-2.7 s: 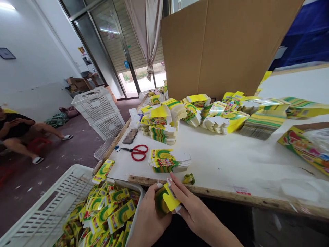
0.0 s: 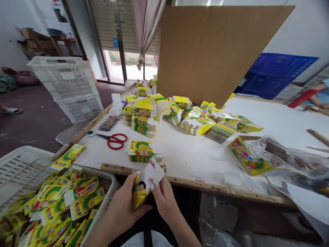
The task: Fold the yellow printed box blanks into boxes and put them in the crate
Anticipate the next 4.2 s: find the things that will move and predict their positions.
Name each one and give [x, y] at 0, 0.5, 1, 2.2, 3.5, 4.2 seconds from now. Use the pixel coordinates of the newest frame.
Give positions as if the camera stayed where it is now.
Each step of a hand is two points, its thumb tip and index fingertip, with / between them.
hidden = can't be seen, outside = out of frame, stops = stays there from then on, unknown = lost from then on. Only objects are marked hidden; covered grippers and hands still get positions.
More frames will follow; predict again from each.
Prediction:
yellow printed box: [144, 185] [137, 191] [141, 192] hidden hidden hidden
yellow printed box: [142, 148] [142, 148] [142, 148] [142, 148] [140, 150] [112, 185]
left hand: [143, 200]/[138, 173] [141, 196]/[138, 172] [139, 210]/[136, 178] [45, 211]/[38, 199] [32, 213]/[29, 214] [103, 183]/[125, 169]
right hand: [147, 181]/[147, 163] [140, 192]/[131, 178] [152, 192]/[140, 189] [161, 166]/[161, 156] [149, 154]/[148, 149] [129, 188]/[132, 175]

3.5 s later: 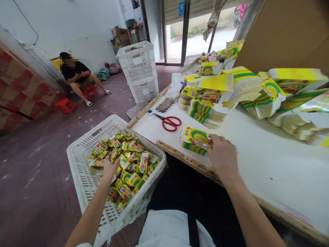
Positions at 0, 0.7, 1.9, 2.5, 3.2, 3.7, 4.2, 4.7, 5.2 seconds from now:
yellow printed box: [197, 137] [171, 161] [194, 177] [204, 187] [193, 181] [192, 175] [190, 175] [164, 164] [143, 155]
left hand: [118, 153]/[117, 153] [165, 156]/[183, 152] [195, 205]/[197, 162] [200, 203]/[204, 172] [195, 193]/[195, 164] [193, 186]/[192, 158] [192, 186]/[191, 158] [154, 159]/[148, 147] [195, 183]/[193, 163]
right hand: [208, 145]/[208, 138] [185, 171]/[189, 159] [205, 184]/[191, 182] [208, 178]/[192, 167] [202, 192]/[189, 183] [200, 184]/[193, 185] [196, 182]/[192, 179] [213, 146]/[212, 137] [215, 146]/[217, 135]

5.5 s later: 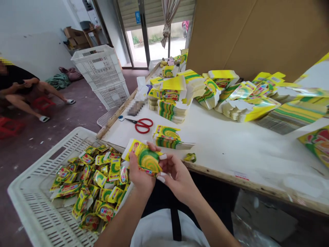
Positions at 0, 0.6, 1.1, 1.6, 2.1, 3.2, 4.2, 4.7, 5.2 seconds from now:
yellow printed box: [144, 158] [162, 162] [177, 177] [168, 175] [169, 172] [120, 161] hidden hidden hidden
yellow printed box: [168, 132] [168, 132] [168, 132] [168, 132] [168, 132] [157, 143] [168, 173] [174, 175] [165, 172]
left hand: [134, 149]/[150, 147] [148, 161]/[150, 149] [175, 191]/[171, 160] [171, 184]/[165, 158] [168, 184]/[168, 157] [157, 163]/[157, 149] [169, 189]/[166, 159] [168, 184]/[170, 162] [164, 180]/[161, 156]
right hand: [157, 176]/[159, 163] [176, 166]/[171, 168] [181, 170]/[174, 154] [172, 180]/[159, 170] [171, 184]/[164, 171] [168, 155]/[170, 139] [173, 176]/[164, 168] [172, 172]/[166, 154] [176, 178]/[161, 169]

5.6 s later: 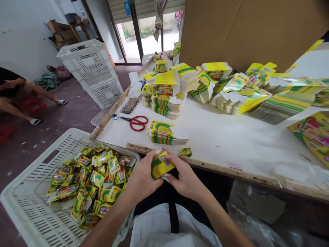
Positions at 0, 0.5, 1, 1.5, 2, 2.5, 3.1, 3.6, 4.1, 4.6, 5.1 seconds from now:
yellow printed box: [162, 165] [109, 157] stops
yellow printed box: [161, 128] [161, 126] [137, 159] [152, 164] [171, 174] [167, 170] [162, 166] [163, 167] [163, 166] [160, 165] [161, 163]
left hand: [160, 174]/[160, 153] [144, 174]/[142, 164] [126, 157]/[143, 156] [140, 170]/[140, 141] [169, 184]/[166, 159] [162, 181]/[162, 160] [162, 174]/[162, 156] [163, 177]/[163, 159] [163, 177]/[161, 156] [156, 161]/[145, 150] [156, 162]/[149, 153]
right hand: [167, 176]/[159, 160] [172, 134]/[168, 126] [145, 183]/[148, 169] [172, 163]/[165, 166] [166, 164]/[161, 153] [172, 170]/[164, 153] [169, 170]/[164, 149] [168, 171]/[162, 170] [170, 174]/[165, 170] [168, 170]/[166, 168] [170, 167]/[172, 144]

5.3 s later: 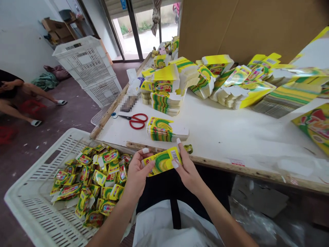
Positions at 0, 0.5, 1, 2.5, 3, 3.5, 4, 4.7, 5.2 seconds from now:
yellow printed box: [162, 161] [126, 158] hidden hidden hidden hidden hidden hidden hidden
yellow printed box: [161, 125] [161, 125] [159, 124] [173, 169] [163, 162] [163, 164] [161, 163] hidden hidden
yellow printed box: hidden hidden hidden [161, 124] [161, 124] [161, 124] [161, 124] [156, 129] [145, 153]
left hand: [155, 159]/[148, 151] [118, 153]/[113, 150] [147, 161]/[144, 151] [172, 179]/[168, 162] [167, 173]/[170, 157] [163, 175]/[160, 155] [160, 172]/[157, 153] [157, 174]/[153, 153] [128, 153]/[146, 145]
right hand: [172, 159]/[174, 140] [171, 144]/[168, 129] [170, 135]/[169, 122] [172, 161]/[159, 153] [167, 169]/[162, 146] [172, 168]/[163, 167] [165, 164]/[161, 147] [167, 141]/[167, 126] [153, 167]/[156, 153]

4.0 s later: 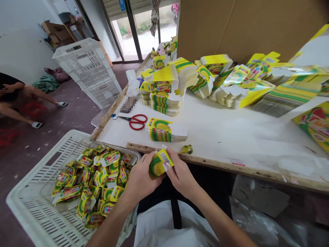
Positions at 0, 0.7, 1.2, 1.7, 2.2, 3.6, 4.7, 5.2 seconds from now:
yellow printed box: [160, 125] [155, 130] [144, 154] [158, 156] [159, 167] [162, 166] hidden hidden
yellow printed box: hidden hidden [160, 125] [160, 125] [160, 125] [160, 125] [159, 123] [135, 153]
left hand: [160, 172]/[157, 153] [157, 174]/[153, 154] [128, 154]/[146, 146] [150, 151]/[151, 152] [165, 191]/[159, 151] [160, 177]/[158, 158] [147, 177]/[145, 163] [120, 147]/[141, 148]
right hand: [165, 164]/[161, 147] [166, 142]/[166, 126] [153, 168]/[155, 153] [162, 159]/[158, 160] [169, 168]/[157, 171] [173, 169]/[161, 166] [170, 132]/[166, 123] [146, 176]/[147, 160]

